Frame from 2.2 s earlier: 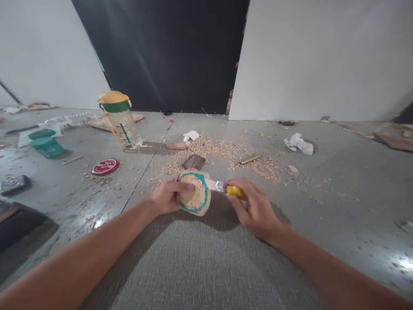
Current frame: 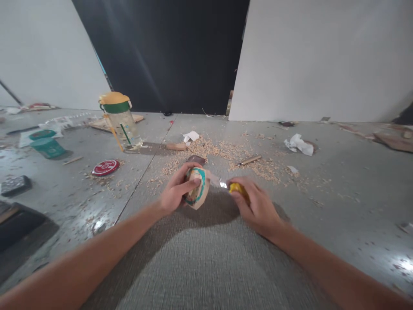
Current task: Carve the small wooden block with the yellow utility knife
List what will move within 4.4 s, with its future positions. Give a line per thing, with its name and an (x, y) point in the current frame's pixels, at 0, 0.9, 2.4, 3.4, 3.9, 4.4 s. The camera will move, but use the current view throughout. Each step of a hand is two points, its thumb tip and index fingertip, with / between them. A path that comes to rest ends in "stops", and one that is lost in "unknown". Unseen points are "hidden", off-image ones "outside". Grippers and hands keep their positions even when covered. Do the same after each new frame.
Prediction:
small wooden block with teal markings: (197, 188) (198, 189) (197, 196) hidden hidden (195, 194)
yellow utility knife: (232, 187) (231, 190) (219, 207) (216, 214) (216, 215) (218, 209)
left hand: (203, 177)/(202, 171) (200, 174)/(201, 173) (199, 171)/(206, 181) unknown
right hand: (233, 190)/(229, 185) (232, 192)/(228, 187) (219, 215)/(214, 205) (217, 219)/(210, 206) (217, 221)/(211, 210) (217, 215)/(212, 205)

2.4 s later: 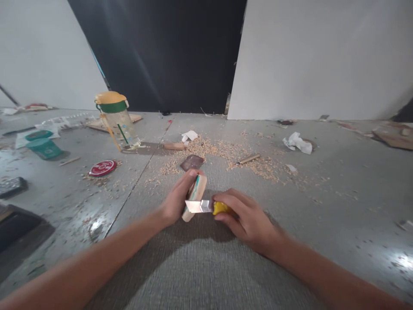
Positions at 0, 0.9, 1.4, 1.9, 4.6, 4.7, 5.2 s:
yellow utility knife: (216, 207) (214, 214) (214, 215) (215, 209) (216, 208) (215, 210) (224, 194)
right hand: (216, 216)/(212, 205) (214, 219)/(207, 207) (214, 221)/(209, 210) (214, 215)/(210, 205) (215, 216)/(210, 203) (215, 215)/(210, 203) (224, 200)/(220, 190)

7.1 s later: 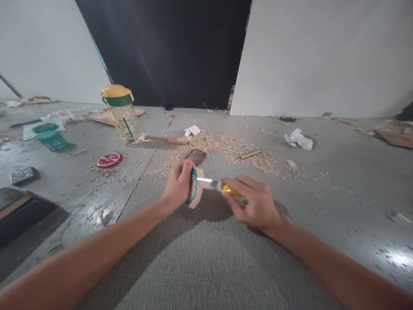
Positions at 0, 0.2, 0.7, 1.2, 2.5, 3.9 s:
yellow utility knife: (225, 187) (233, 178) (218, 200) (234, 178) (218, 202) (220, 201)
right hand: (227, 192)/(221, 183) (233, 183)/(229, 174) (220, 205)/(214, 196) (233, 185)/(229, 176) (218, 208)/(214, 199) (220, 204)/(216, 196)

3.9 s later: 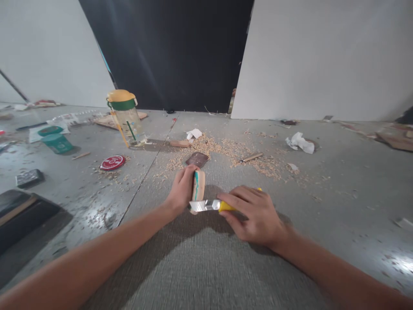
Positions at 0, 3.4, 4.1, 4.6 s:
yellow utility knife: (223, 205) (225, 201) (229, 194) (224, 204)
right hand: (223, 208)/(219, 199) (226, 207)/(219, 196) (230, 199)/(225, 189) (225, 211)/(218, 200)

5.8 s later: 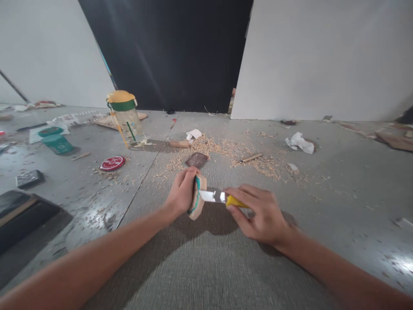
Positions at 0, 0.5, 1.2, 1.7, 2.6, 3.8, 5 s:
yellow utility knife: (229, 199) (225, 205) (227, 202) (222, 206) (222, 206) (237, 184) (226, 203)
right hand: (229, 204)/(223, 193) (226, 211)/(219, 200) (226, 208)/(219, 197) (223, 212)/(218, 203) (224, 211)/(220, 202) (238, 189)/(234, 180) (227, 208)/(221, 197)

